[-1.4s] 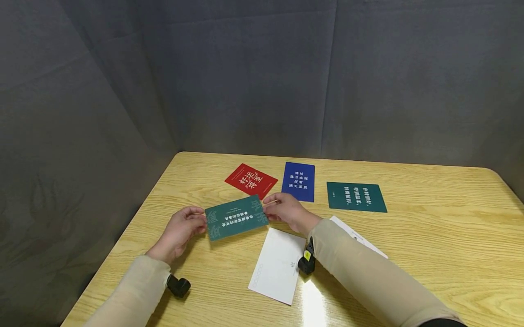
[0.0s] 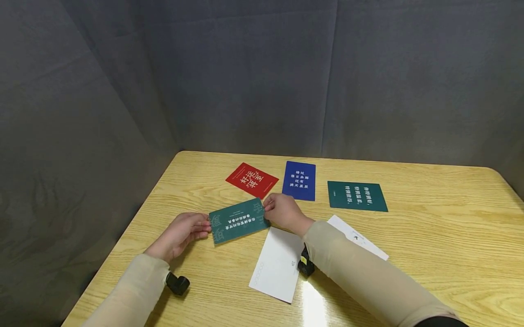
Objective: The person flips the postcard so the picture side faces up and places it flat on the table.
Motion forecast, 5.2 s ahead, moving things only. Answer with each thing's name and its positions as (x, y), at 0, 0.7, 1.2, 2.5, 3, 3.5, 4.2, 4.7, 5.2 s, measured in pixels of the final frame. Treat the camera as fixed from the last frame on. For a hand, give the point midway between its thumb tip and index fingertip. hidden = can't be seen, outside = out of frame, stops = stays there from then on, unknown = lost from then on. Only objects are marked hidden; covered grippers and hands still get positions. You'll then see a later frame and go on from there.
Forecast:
left hand: (213, 216) (214, 218) (225, 228) (252, 240) (254, 237) (258, 239) (258, 241) (260, 242) (262, 243)
right hand: (265, 208) (265, 208) (270, 216) (308, 239) (306, 255) (306, 252) stops

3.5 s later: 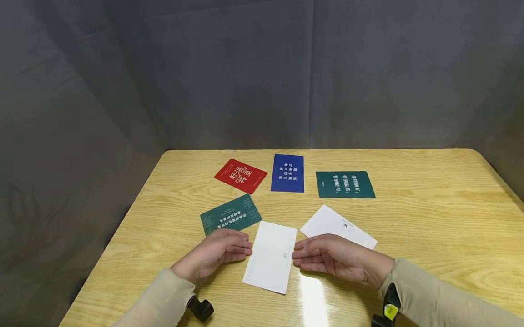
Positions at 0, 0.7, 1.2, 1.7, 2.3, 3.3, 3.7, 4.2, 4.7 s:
blue postcard with two large characters and white back: (270, 256) (271, 253) (271, 256) (274, 253) (273, 249) (274, 247) (274, 244) (274, 228) (274, 236)
left hand: (249, 235) (249, 236) (251, 237) (253, 238) (254, 239) (255, 239) (255, 237) (254, 228) (255, 226)
right hand: (297, 244) (293, 241) (291, 245) (294, 243) (293, 239) (293, 238) (294, 237) (295, 224) (297, 224)

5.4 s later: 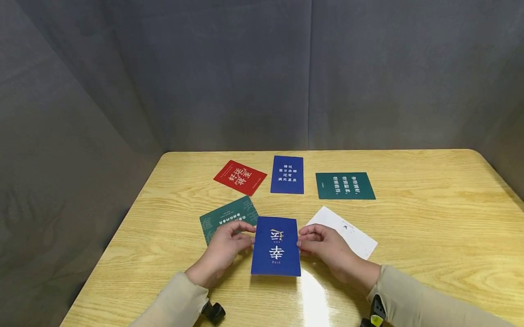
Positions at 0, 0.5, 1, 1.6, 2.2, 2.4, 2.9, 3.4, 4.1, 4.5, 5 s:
orange postcard with white back: (342, 236) (342, 236) (342, 236) (342, 236) (342, 236) (342, 236) (342, 236) (342, 236) (342, 236) (342, 236) (349, 245)
left hand: (256, 231) (260, 237) (261, 235) (261, 236) (262, 235) (268, 232) (285, 235) (307, 241) (317, 245) stops
right hand: (296, 235) (297, 240) (297, 245) (296, 243) (297, 241) (301, 236) (317, 222) (331, 214) (342, 214) (342, 215) (344, 218)

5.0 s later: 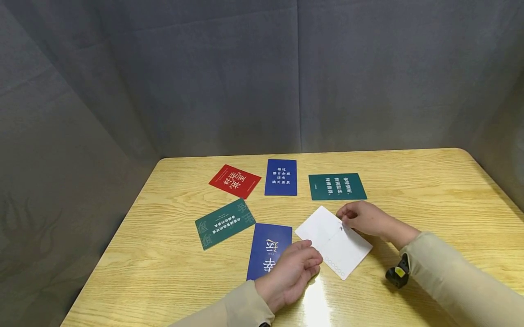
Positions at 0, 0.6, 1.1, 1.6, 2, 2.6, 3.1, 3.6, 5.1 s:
orange postcard with white back: (333, 242) (336, 238) (333, 234) (330, 231) (326, 227) (323, 219) (324, 221) (323, 220) (330, 231)
left hand: (313, 244) (315, 239) (309, 233) (305, 227) (302, 223) (303, 224) (301, 223) (295, 216) (309, 236)
right hand: (337, 218) (339, 215) (339, 213) (339, 212) (335, 210) (335, 204) (334, 202) (329, 205) (334, 213)

